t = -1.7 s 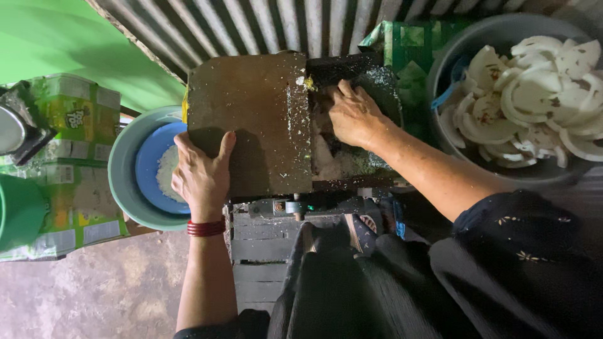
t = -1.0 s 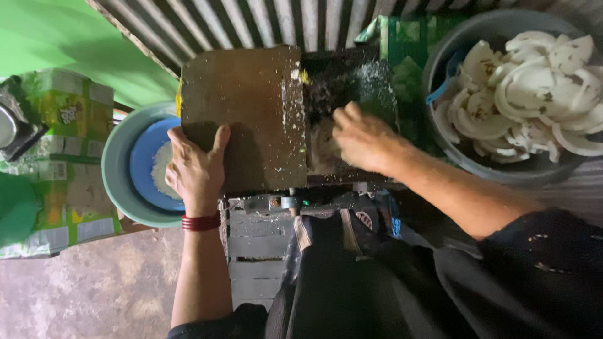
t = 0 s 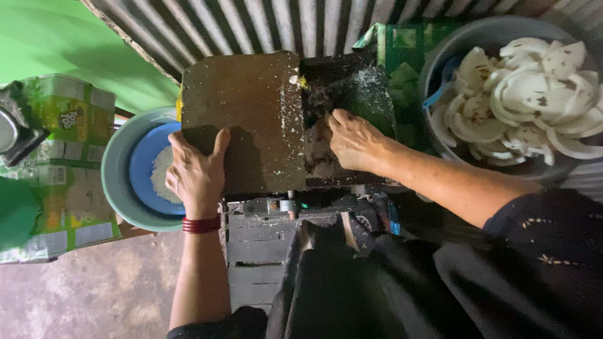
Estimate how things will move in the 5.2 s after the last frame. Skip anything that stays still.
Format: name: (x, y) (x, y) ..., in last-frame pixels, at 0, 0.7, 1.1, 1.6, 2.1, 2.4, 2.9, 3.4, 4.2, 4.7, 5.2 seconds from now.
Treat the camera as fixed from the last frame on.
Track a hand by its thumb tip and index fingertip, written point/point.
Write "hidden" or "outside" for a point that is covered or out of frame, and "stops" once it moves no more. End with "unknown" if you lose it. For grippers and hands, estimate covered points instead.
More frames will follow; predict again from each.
right hand: (345, 148)/(350, 140) (346, 148)/(346, 136) (347, 141)/(348, 135) (340, 141)/(342, 134) (347, 138)/(346, 135) (342, 137)/(341, 136) (339, 137)/(341, 141) (340, 138)/(341, 139) (333, 139)/(333, 142) (336, 138)/(338, 140) (332, 142)/(331, 143)

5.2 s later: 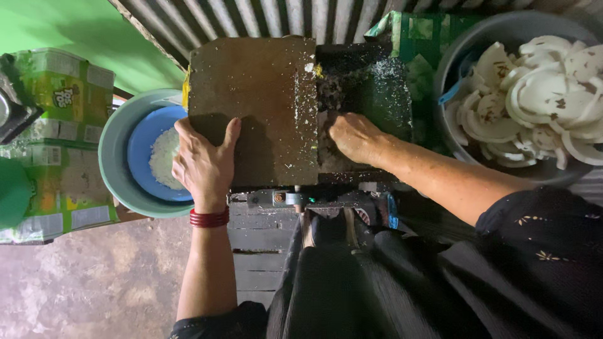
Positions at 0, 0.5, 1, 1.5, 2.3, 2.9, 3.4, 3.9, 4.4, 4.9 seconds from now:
brown-speckled white coconut piece: (586, 63) (586, 63) (586, 63) (583, 58) (510, 67) (356, 108) (335, 110) (355, 123) (337, 118) (333, 122)
right hand: (342, 136)/(341, 137) (331, 137)/(330, 137) (557, 83)/(582, 65) (550, 61)/(585, 35) (495, 75)/(514, 46) (359, 125)/(352, 82) (354, 127)/(354, 122) (358, 114)/(339, 104) (349, 132)/(347, 111) (352, 137)/(357, 135)

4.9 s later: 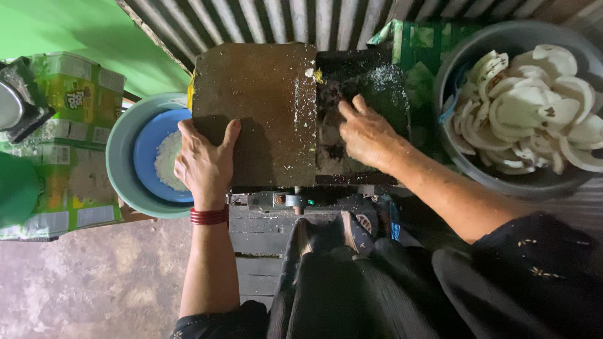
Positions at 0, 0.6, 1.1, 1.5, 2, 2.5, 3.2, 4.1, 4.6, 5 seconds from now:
brown-speckled white coconut piece: (554, 111) (554, 111) (554, 111) (554, 111) (554, 111) (554, 111) (572, 109) (339, 113) (331, 110) (329, 108)
right hand: (352, 142)/(357, 140) (354, 139)/(352, 124) (350, 135)/(349, 127) (344, 132)/(340, 127) (349, 140)/(350, 139) (343, 141)/(340, 144) (526, 108)/(542, 81) (351, 108)/(343, 102) (340, 106)/(347, 108) (332, 90)/(347, 106)

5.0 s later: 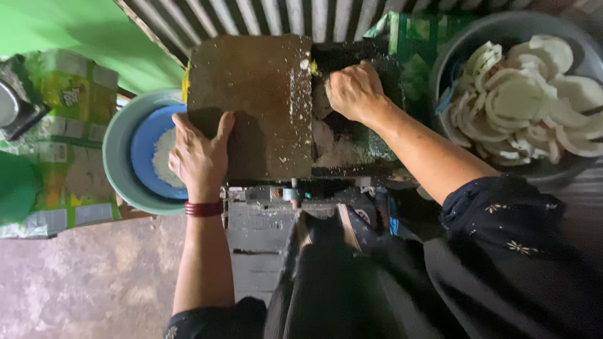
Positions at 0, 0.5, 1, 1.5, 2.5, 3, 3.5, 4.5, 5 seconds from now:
left hand: (232, 115)/(189, 120) (229, 114)/(189, 118) (228, 114)/(188, 121) (228, 115)/(189, 122) (228, 114)/(190, 120) (228, 114)/(189, 120) (228, 114)/(189, 121) (228, 114)/(188, 119) (223, 125)/(183, 131)
right hand: (328, 82)/(342, 98) (340, 92)/(346, 95) (328, 96)/(333, 86) (350, 112)/(351, 112) (344, 126)/(348, 129) (349, 120)/(353, 121) (343, 126)/(346, 127) (339, 126)/(341, 127) (346, 127)/(343, 123)

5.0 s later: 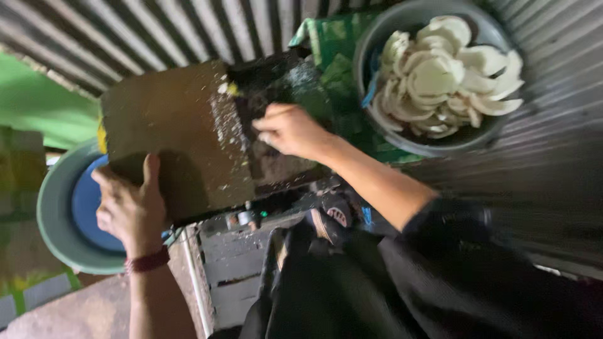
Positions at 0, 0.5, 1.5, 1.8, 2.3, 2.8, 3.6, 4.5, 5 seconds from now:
curved white coconut piece: (436, 75) (434, 73) (266, 134) (264, 134) (263, 132) hidden hidden hidden hidden
large round white coconut piece: hidden hidden (424, 72) (424, 72) (424, 72) (424, 72) (424, 72) (424, 72) (442, 73)
left hand: (154, 158)/(112, 173) (156, 154)/(112, 170) (155, 145)/(115, 162) (155, 146)/(115, 161) (155, 145)/(113, 161) (156, 145)/(112, 159) (155, 145)/(112, 159) (156, 150)/(112, 165) (155, 156)/(113, 170)
right hand: (282, 131)/(278, 128) (440, 75)/(451, 57) (292, 134)/(294, 135) (291, 138)/(294, 138) (284, 135)/(282, 135) (287, 131)/(288, 130) (277, 131)/(280, 133) (266, 141)/(273, 141) (400, 66)/(396, 55)

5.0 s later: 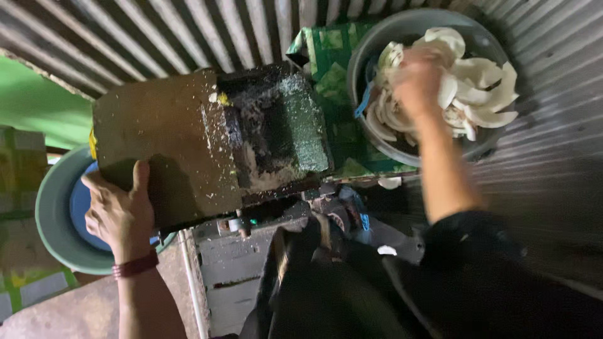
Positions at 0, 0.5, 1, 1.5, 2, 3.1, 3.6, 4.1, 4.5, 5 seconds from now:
large round white coconut piece: (435, 87) (445, 80) (253, 123) (249, 125) (252, 133) (253, 132) (251, 134) (252, 139) (252, 129) (252, 117)
right hand: (393, 78)/(390, 67) (450, 94)/(459, 76) (276, 135)/(253, 107) (276, 137)/(258, 107) (277, 141)/(259, 108) (280, 148)/(277, 125) (278, 144)/(275, 135) (276, 149)/(267, 131) (270, 148)/(275, 142) (274, 144)/(263, 102)

